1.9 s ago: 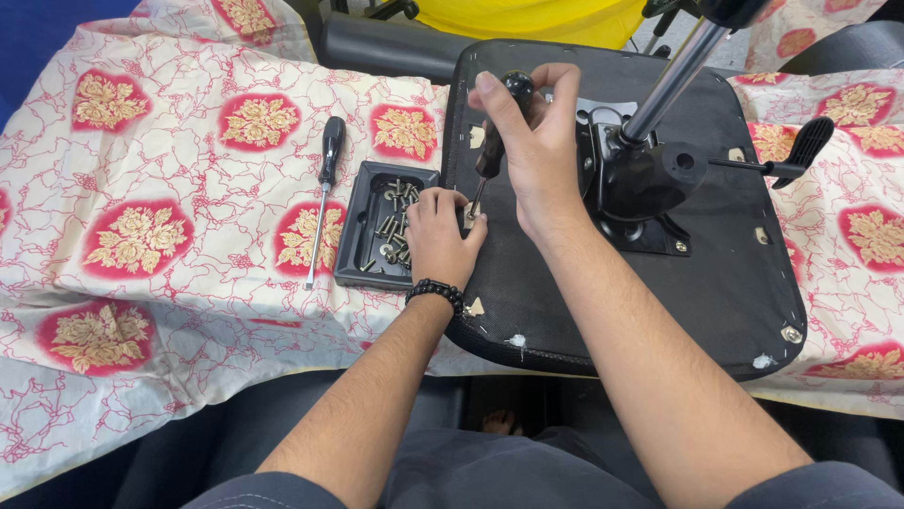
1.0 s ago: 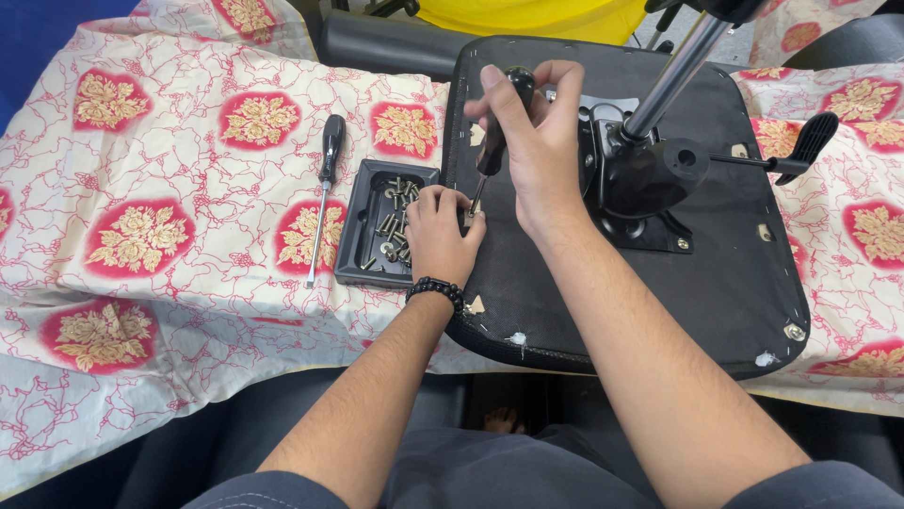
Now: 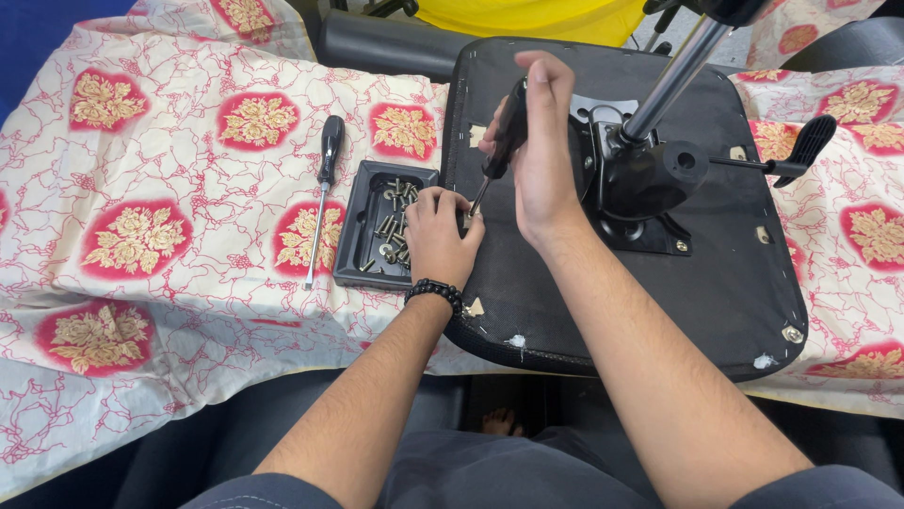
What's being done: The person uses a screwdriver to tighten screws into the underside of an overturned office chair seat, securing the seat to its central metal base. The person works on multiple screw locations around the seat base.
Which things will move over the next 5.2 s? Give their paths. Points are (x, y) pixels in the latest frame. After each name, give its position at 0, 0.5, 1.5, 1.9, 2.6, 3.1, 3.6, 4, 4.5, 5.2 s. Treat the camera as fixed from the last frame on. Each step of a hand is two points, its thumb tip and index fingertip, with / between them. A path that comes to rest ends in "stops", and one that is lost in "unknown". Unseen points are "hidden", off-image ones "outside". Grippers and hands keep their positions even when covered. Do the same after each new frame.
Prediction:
right hand: (542, 79)/(517, 67) (538, 78)/(498, 72) (534, 77)/(498, 83) (556, 73)/(515, 68) (527, 70)/(509, 74) (541, 75)/(502, 88) (553, 79)/(511, 77) (526, 81)/(521, 92) (561, 81)/(510, 85) (502, 90)/(490, 109)

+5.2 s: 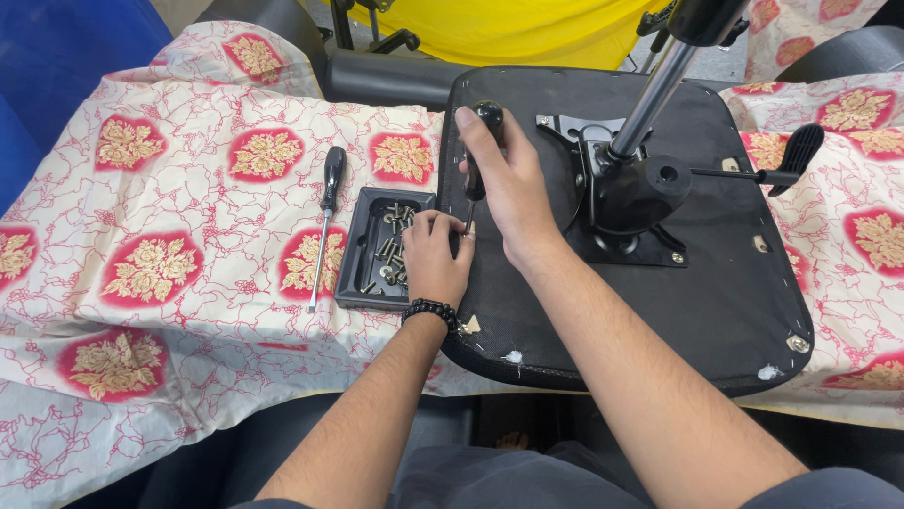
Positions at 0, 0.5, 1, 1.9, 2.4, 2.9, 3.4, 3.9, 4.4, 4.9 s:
black-handled Phillips screwdriver: (476, 173) (560, 152) (582, 170) (583, 190) (592, 193) (695, 227) (884, 251) (842, 284) (822, 287) (813, 285)
silver metal screw: hidden hidden hidden hidden (419, 204) (652, 244) (876, 229) hidden hidden hidden
left hand: (473, 235)/(459, 231) (467, 240)/(459, 234) (418, 232)/(420, 219) (374, 255)/(365, 248) (408, 214)/(403, 211) (653, 223)/(653, 208) (879, 219)/(887, 206) (758, 237)/(758, 230) (762, 242)/(763, 235) (754, 247)/(756, 239)
right hand: (468, 117)/(462, 135) (623, 74)/(579, 100) (654, 86)/(608, 119) (671, 108)/(619, 135) (699, 111)/(636, 140) (832, 168)/(760, 178) outside/(884, 242) (867, 253)/(855, 264) (847, 254)/(832, 261) (843, 254)/(828, 261)

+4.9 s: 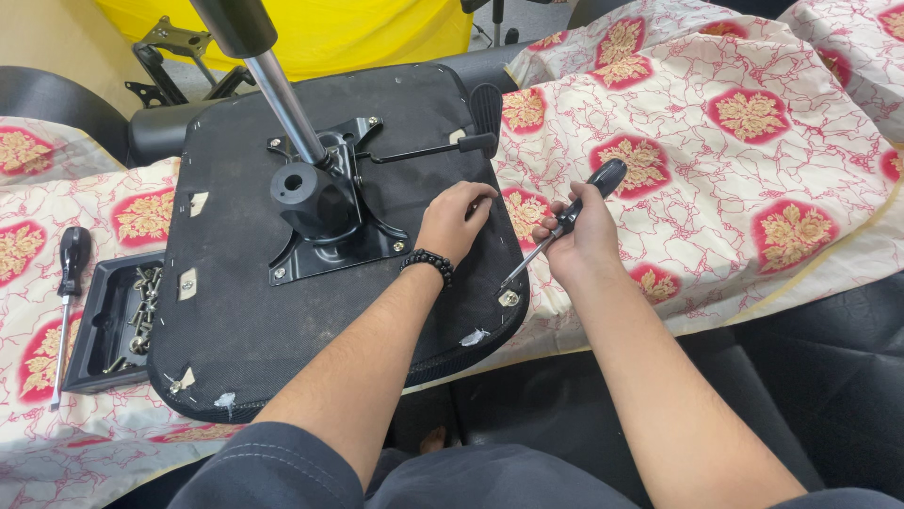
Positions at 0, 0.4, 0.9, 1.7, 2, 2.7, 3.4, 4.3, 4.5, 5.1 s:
black-handled Phillips screwdriver: (565, 222) (555, 226) (552, 228) (558, 246) (559, 244) (578, 217) (552, 140) (538, 131) (523, 131) (525, 117)
right hand: (575, 186)/(573, 195) (565, 190)/(562, 200) (565, 199)/(563, 203) (569, 216)/(557, 231) (562, 219)/(567, 217) (585, 210)/(579, 211) (525, 150)/(533, 141) (508, 149)/(519, 137) (496, 150)/(506, 136) (516, 134)/(513, 119)

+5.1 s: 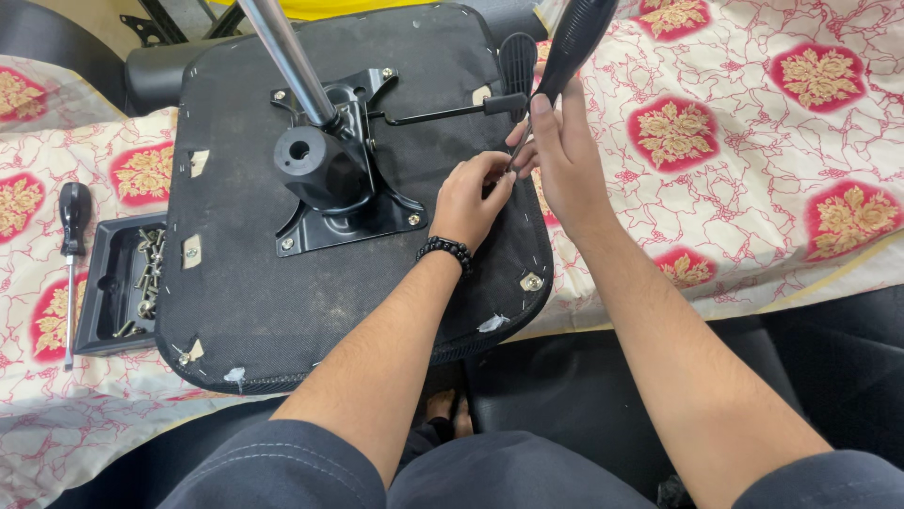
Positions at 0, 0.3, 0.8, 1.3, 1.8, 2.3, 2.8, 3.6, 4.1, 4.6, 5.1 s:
black-handled Phillips screwdriver: (554, 82) (536, 80) (525, 78) (525, 79) (523, 79) (521, 78) (534, 80) (518, 84) (527, 81) stops
right hand: (542, 102)/(540, 83) (508, 110)/(528, 85) (508, 105)/(531, 86) (513, 101)/(533, 84) (517, 106)/(524, 84) (521, 108)/(518, 79) (535, 106)/(531, 78) (505, 106)/(533, 88) (509, 114)/(515, 89) (538, 100)/(519, 92) (530, 105)/(514, 96)

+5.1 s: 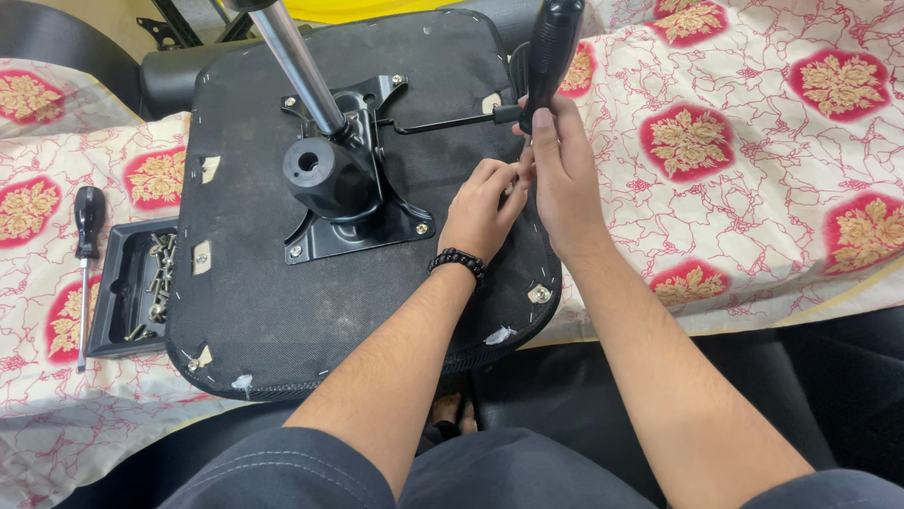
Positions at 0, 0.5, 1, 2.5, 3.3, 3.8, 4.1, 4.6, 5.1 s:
black-handled Phillips screwdriver: (541, 88) (512, 93) (514, 91) (511, 91) (523, 91) (525, 89) (527, 90) (533, 91) (526, 92)
right hand: (541, 113)/(525, 102) (515, 122)/(523, 99) (511, 118)/(526, 99) (509, 121)/(528, 102) (524, 114)/(521, 91) (516, 115)/(535, 100) (527, 119)/(527, 95) (527, 116)/(532, 96) (518, 121)/(539, 100)

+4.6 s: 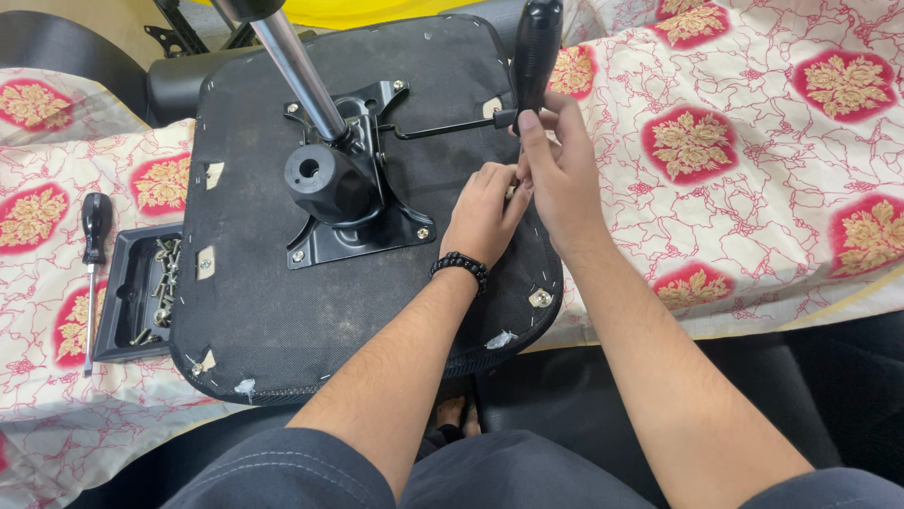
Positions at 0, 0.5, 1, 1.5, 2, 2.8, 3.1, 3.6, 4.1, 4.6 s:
right hand: (525, 116)/(530, 95) (515, 121)/(537, 99) (517, 121)/(541, 105) (525, 115)/(539, 99) (534, 118)/(528, 94) (523, 121)/(536, 100) (518, 122)/(539, 104) (513, 131)/(524, 109) stops

